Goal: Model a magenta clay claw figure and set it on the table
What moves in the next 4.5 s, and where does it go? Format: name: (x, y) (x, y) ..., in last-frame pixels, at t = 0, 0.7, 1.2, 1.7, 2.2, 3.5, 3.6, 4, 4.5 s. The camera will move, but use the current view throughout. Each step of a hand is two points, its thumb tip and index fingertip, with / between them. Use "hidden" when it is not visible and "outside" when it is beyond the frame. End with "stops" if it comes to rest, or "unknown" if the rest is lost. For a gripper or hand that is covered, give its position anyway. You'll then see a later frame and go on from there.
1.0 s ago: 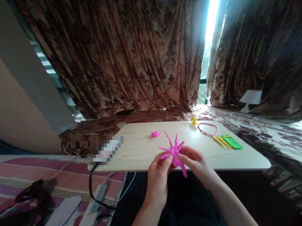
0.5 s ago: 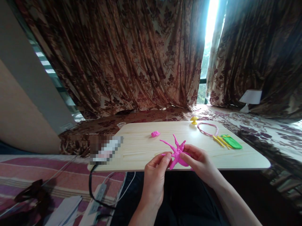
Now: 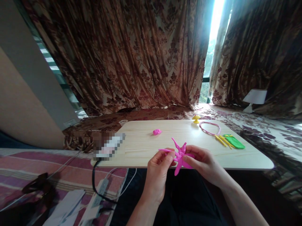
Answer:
magenta clay claw figure: (181, 158) (184, 158) (183, 162) (183, 164) (184, 162) (182, 164) (182, 164) (183, 163) (184, 162)
left hand: (173, 153)/(174, 151) (163, 150)/(165, 147) (181, 149)/(180, 149) (177, 155)/(182, 151) (177, 153)/(185, 156) (182, 149)/(184, 151) (180, 149)/(183, 152) (181, 149)/(181, 151) (181, 148)/(184, 151)
right hand: (184, 158)/(179, 151) (187, 157)/(182, 153) (185, 160)/(181, 157) (186, 162)/(179, 157) (186, 159)/(180, 155) (185, 160)/(181, 144) (186, 160)/(181, 143) (183, 156)/(182, 161) (184, 155)/(184, 162)

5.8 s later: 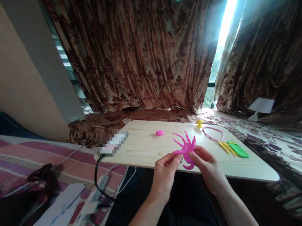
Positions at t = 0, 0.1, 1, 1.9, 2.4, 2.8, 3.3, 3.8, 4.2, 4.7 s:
magenta clay claw figure: (187, 153) (187, 153) (186, 161) (174, 156) (178, 158) (178, 159) (179, 160) stops
left hand: (182, 157)/(183, 154) (179, 156)/(182, 153) (181, 157)/(186, 154) (173, 154)/(175, 156) (180, 158)/(181, 157) (179, 159)/(179, 157) (181, 160)/(180, 157) (182, 160)/(182, 156) (180, 156)/(181, 155) (179, 158)/(180, 155)
right hand: (191, 152)/(187, 146) (190, 153)/(185, 148) (185, 159)/(180, 154) (182, 167)/(177, 169) (183, 156)/(178, 155) (184, 157)/(179, 156) (185, 157)/(180, 157) (188, 156)/(182, 160) (187, 159)/(182, 159) (187, 156)/(181, 158)

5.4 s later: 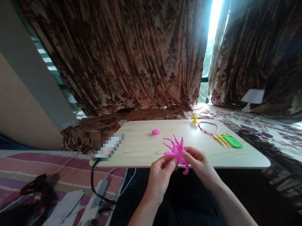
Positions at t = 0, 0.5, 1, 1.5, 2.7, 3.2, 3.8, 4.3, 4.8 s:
magenta clay claw figure: (179, 154) (179, 155) (180, 156) (180, 158) (180, 158) (182, 156) (182, 155) (179, 154) (155, 139)
left hand: (177, 160)/(177, 158) (173, 158)/(175, 156) (176, 159)/(176, 158) (174, 158)/(175, 159) (173, 156)/(174, 154) (175, 158)/(177, 157) (178, 159)/(177, 156) (181, 161)/(181, 158) (162, 148)/(163, 146)
right hand: (183, 153)/(178, 150) (179, 159)/(175, 158) (180, 155)/(175, 153) (179, 156)/(175, 156) (179, 155)/(175, 156) (181, 153)/(177, 153) (181, 152)/(177, 153) (179, 150)/(176, 150) (168, 160)/(165, 167)

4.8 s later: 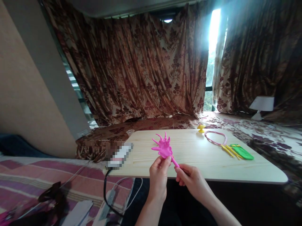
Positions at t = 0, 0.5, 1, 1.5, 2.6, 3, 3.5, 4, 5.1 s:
magenta clay claw figure: (165, 149) (170, 151) (185, 164) (189, 170) (189, 179) (189, 180) (187, 178) (189, 179) (184, 174)
left hand: (171, 158)/(172, 156) (176, 158)/(176, 156) (190, 167)/(189, 163) (189, 169)/(191, 164) (190, 172)/(192, 180) (192, 174)/(193, 184) (187, 172)/(191, 179) (190, 173)/(192, 179) (187, 169)/(188, 171)
right hand: (177, 169)/(175, 177) (180, 168)/(178, 179) (186, 156)/(179, 155) (190, 155)/(184, 153) (186, 159)/(184, 160) (184, 164)/(181, 162) (194, 152)/(188, 148) (192, 156)/(192, 161) (188, 159)/(187, 165)

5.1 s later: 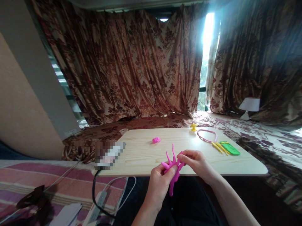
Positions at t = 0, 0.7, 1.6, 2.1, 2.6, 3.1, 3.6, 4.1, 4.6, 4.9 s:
magenta clay claw figure: (175, 170) (173, 172) (173, 171) (173, 170) (174, 170) (176, 175) (176, 175) (178, 177) stops
left hand: (177, 165)/(179, 167) (174, 164)/(176, 167) (175, 165)/(176, 170) (175, 164)/(176, 169) (176, 165)/(177, 168) (177, 166)/(180, 167) (177, 166)/(180, 170) (177, 167)/(180, 176) stops
right hand: (179, 155)/(178, 161) (182, 156)/(179, 161) (184, 156)/(180, 160) (178, 163)/(177, 169) (178, 160)/(174, 162) (177, 160)/(176, 163) (178, 161)/(175, 164) (178, 159)/(176, 161) (180, 151)/(175, 153) (183, 146)/(175, 147)

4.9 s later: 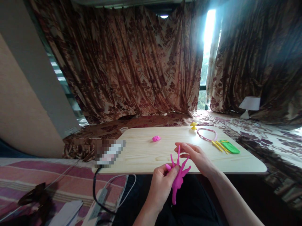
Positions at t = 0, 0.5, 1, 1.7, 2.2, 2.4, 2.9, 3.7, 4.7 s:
magenta clay claw figure: (178, 175) (177, 176) (178, 176) (177, 177) (174, 170) (175, 170) (174, 169) (175, 169) (173, 169)
left hand: (177, 166)/(180, 174) (178, 166)/(180, 175) (179, 167)/(181, 176) (179, 168)/(181, 172) (175, 163)/(177, 165) (177, 164)/(178, 163) (179, 166)/(178, 163) (179, 166)/(179, 167) (174, 164)/(175, 161)
right hand: (182, 144)/(175, 145) (178, 152)/(172, 147) (176, 156)/(172, 157) (168, 164)/(167, 166) (184, 147)/(180, 147) (181, 153)/(180, 155) (181, 155)/(178, 148) (185, 149)/(181, 153) (180, 161)/(178, 159)

